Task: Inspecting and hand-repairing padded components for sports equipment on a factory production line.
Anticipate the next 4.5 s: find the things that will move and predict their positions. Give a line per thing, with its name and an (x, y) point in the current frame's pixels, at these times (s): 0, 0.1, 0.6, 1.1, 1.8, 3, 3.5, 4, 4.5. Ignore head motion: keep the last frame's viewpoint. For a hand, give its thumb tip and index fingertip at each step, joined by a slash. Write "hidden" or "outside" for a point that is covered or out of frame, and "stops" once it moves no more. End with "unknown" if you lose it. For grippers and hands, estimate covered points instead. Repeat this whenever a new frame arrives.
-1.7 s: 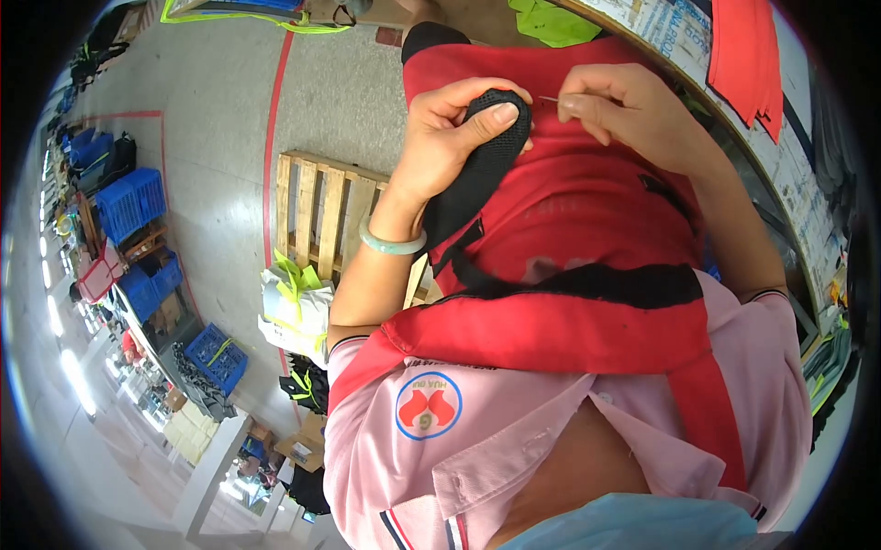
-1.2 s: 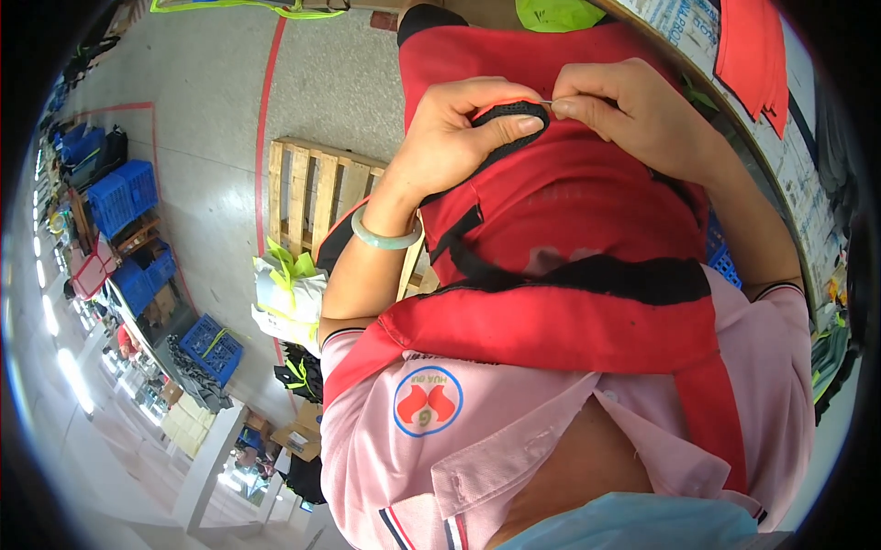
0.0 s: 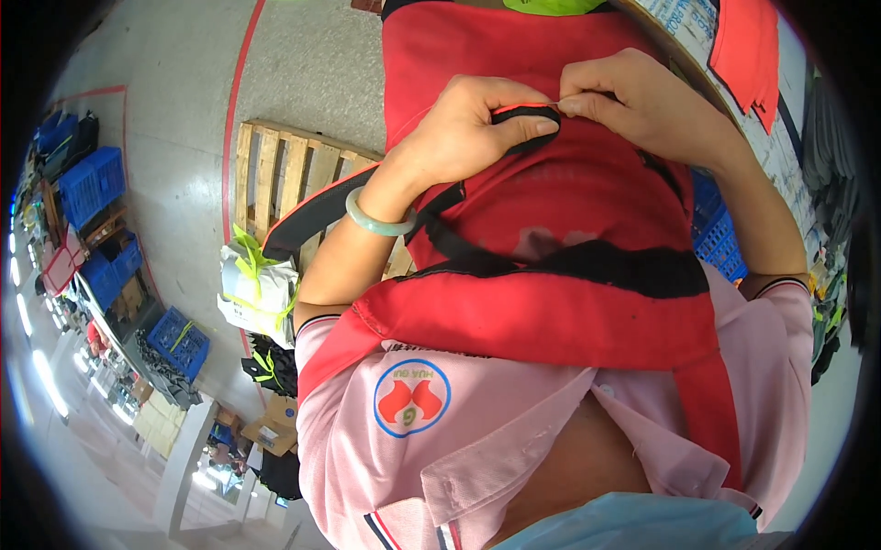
black padded strap with red backing: (361, 187) (359, 188) (365, 180) (429, 177) (431, 178) (437, 182) (451, 158) (482, 108) (446, 17)
thin metal needle: (555, 104) (555, 108) (552, 123) (547, 79) (537, 93) (522, 95) hidden hidden hidden
left hand: (546, 130)/(551, 112) (548, 134)/(552, 114) (551, 143)/(555, 128) (525, 114)/(532, 104) (524, 108)/(533, 96) (505, 97)/(512, 85) (516, 83)/(526, 67) (564, 37)/(563, 20) (443, 94)/(441, 90)
right hand: (572, 105)/(590, 108) (573, 107)/(591, 110) (560, 123)/(577, 121) (558, 83)/(571, 106) (545, 97)/(549, 123) (529, 98)/(532, 128) (718, 66)/(709, 53) (737, 76)/(732, 61) unknown

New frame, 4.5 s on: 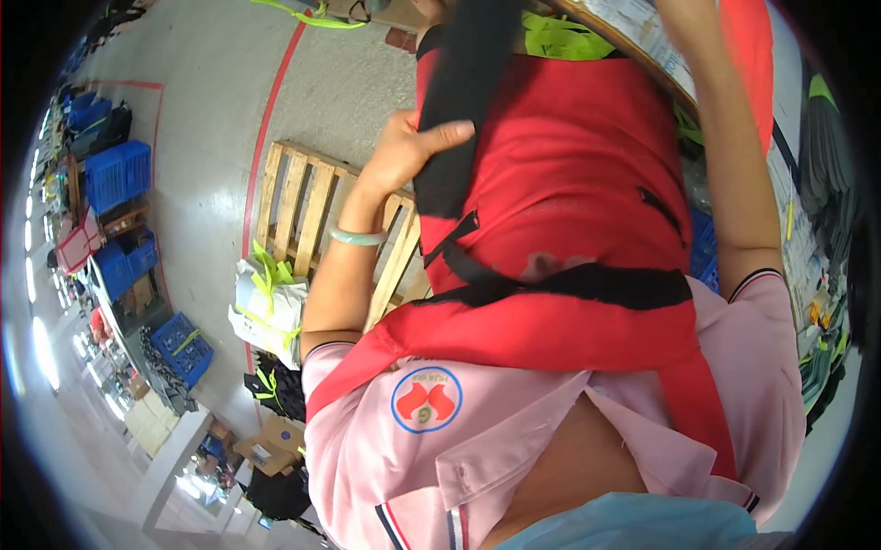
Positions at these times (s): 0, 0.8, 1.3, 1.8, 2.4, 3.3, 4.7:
black padded strap with red backing: (471, 62) (363, 75) (387, 70) (350, 66) (362, 79) (352, 72) (438, 97)
left hand: (466, 130)/(464, 127) (461, 117)/(479, 120) (482, 124)/(497, 132) (400, 68)/(420, 60) (404, 66)/(429, 52) (434, 66)/(450, 56) (342, 102)/(365, 101)
right hand: outside (467, 110)/(472, 121) (456, 99)/(483, 99) (468, 76)/(480, 77) (490, 73)/(485, 63) (502, 78)/(488, 80) (563, 99)/(551, 101)

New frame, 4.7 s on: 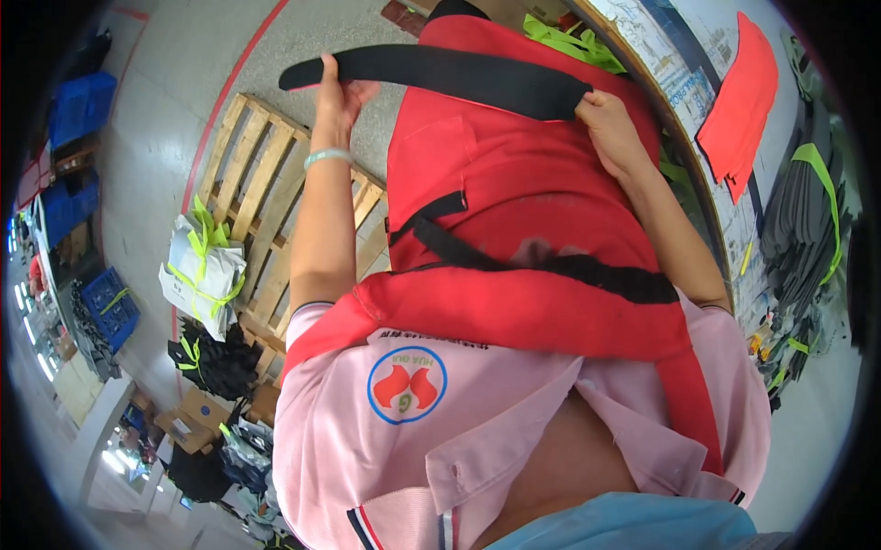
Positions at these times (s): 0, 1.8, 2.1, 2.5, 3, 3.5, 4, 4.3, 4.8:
black padded strap with red backing: (440, 70) (504, 65) (522, 84) (529, 107) (652, 62) (662, 39) (634, 45) (636, 28) (712, 19)
left hand: (335, 54)/(358, 58) outside (469, 16)/(464, 8) (463, 24)/(465, 16) (520, 49)/(521, 49) (584, 70)/(583, 75) (669, 49)/(666, 10) outside (688, 82)/(686, 48)
right hand: (568, 103)/(556, 102) (511, 36)/(507, 40) (526, 45)/(520, 49) (516, 47)/(521, 58) (554, 30)/(563, 21) (624, 74)/(623, 66) (609, 94)/(592, 88) (619, 101)/(604, 96) (678, 93)/(674, 79)

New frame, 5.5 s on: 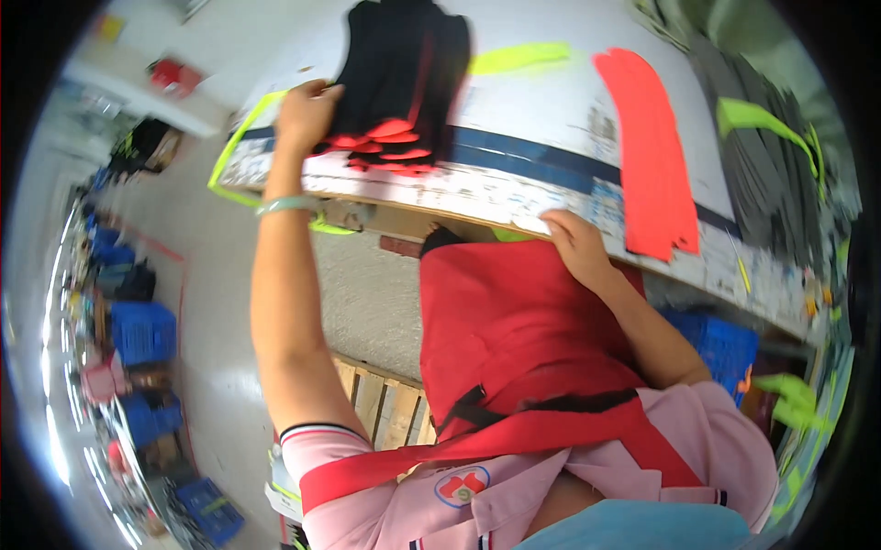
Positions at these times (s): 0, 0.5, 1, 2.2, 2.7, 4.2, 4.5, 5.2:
red and black fabric sleeve: (647, 151) (647, 150) (575, 210) (590, 253) (592, 241) (483, 249) (526, 295) (500, 249)
grey foam insert: hidden hidden hidden (803, 177) (616, 97) (562, 313) (562, 314) (559, 325)
grey foam insert: hidden hidden hidden (802, 185) (610, 102) (584, 131) stops
left hand: (338, 86)/(323, 84) (517, 231)/(521, 223) (601, 268)/(602, 256) (523, 192)/(521, 178) (530, 191)/(529, 175) (438, 256)/(464, 241) (438, 261)/(470, 249) (455, 274)/(481, 262)
right hand: (553, 224)/(546, 213) (646, 243)/(640, 222) (620, 293)/(616, 268) (819, 235)/(825, 234) (607, 184)/(616, 162) (497, 282)/(504, 261) (484, 267)/(495, 255) (483, 284)/(488, 274)

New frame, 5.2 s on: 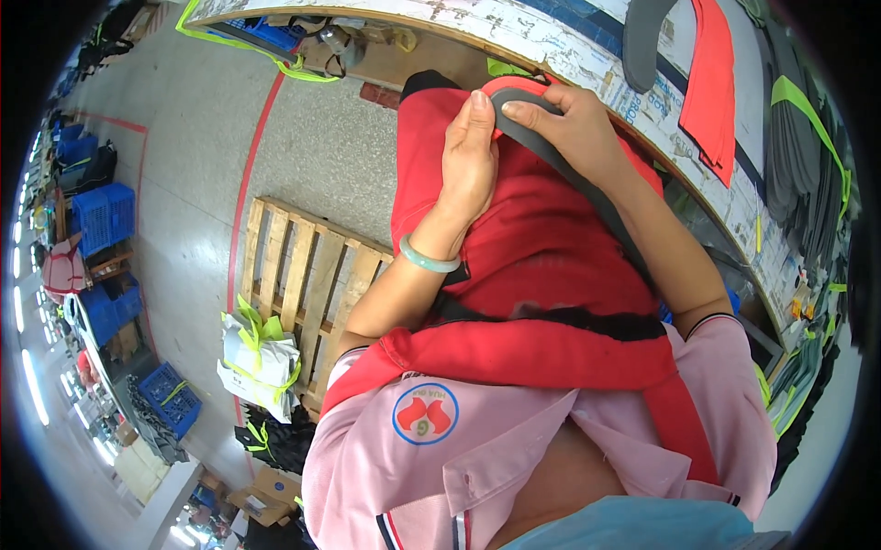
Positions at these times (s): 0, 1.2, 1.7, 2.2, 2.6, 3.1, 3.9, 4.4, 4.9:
red and black fabric sleeve: (530, 89) (534, 99) (515, 101) (397, 65) (356, 96) (410, 95) (401, 108) (412, 100) (399, 105)
grey foam insert: (592, 192) hidden (538, 149) (566, 211) (539, 178) (497, 148) (539, 193) (554, 209) (548, 181)
left hand: (475, 96)/(508, 92) (502, 134)/(510, 139) (509, 123)/(511, 126) (433, 110)/(419, 16) (452, 73)/(461, 62) (441, 82)/(472, 83) (441, 84)/(459, 83) (460, 97)/(470, 97) (459, 89)/(466, 91)
right hand: (510, 114)/(513, 109) (543, 112)/(553, 116) (517, 126)/(522, 113) (465, 96)/(457, 59) (465, 104)/(473, 49) (497, 162)/(464, 122) (492, 164)/(469, 128) (487, 168)/(473, 141) (484, 152)/(483, 138)

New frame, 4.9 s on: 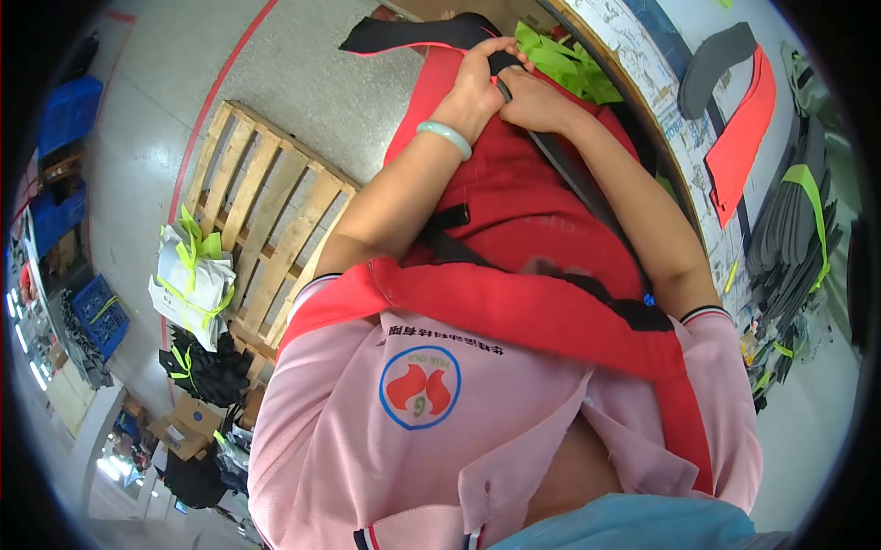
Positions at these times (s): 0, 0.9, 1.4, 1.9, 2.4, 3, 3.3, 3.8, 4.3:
red and black fabric sleeve: (434, 32) (427, 30) (431, 28) (430, 21) (443, 29) (450, 28) (451, 32) (455, 34) (474, 47)
grey foam insert: (562, 158) (517, 129) (562, 167) (565, 163) (519, 126) (561, 166) (562, 172) (563, 174) (570, 189)
right hand: (507, 108)/(508, 94) (512, 139)/(500, 94) (503, 114)/(497, 99) (502, 109)/(493, 84) (518, 141)/(511, 102) (505, 111)/(500, 90) (506, 111)/(487, 65) (509, 111)/(495, 85) (520, 135)/(514, 104)

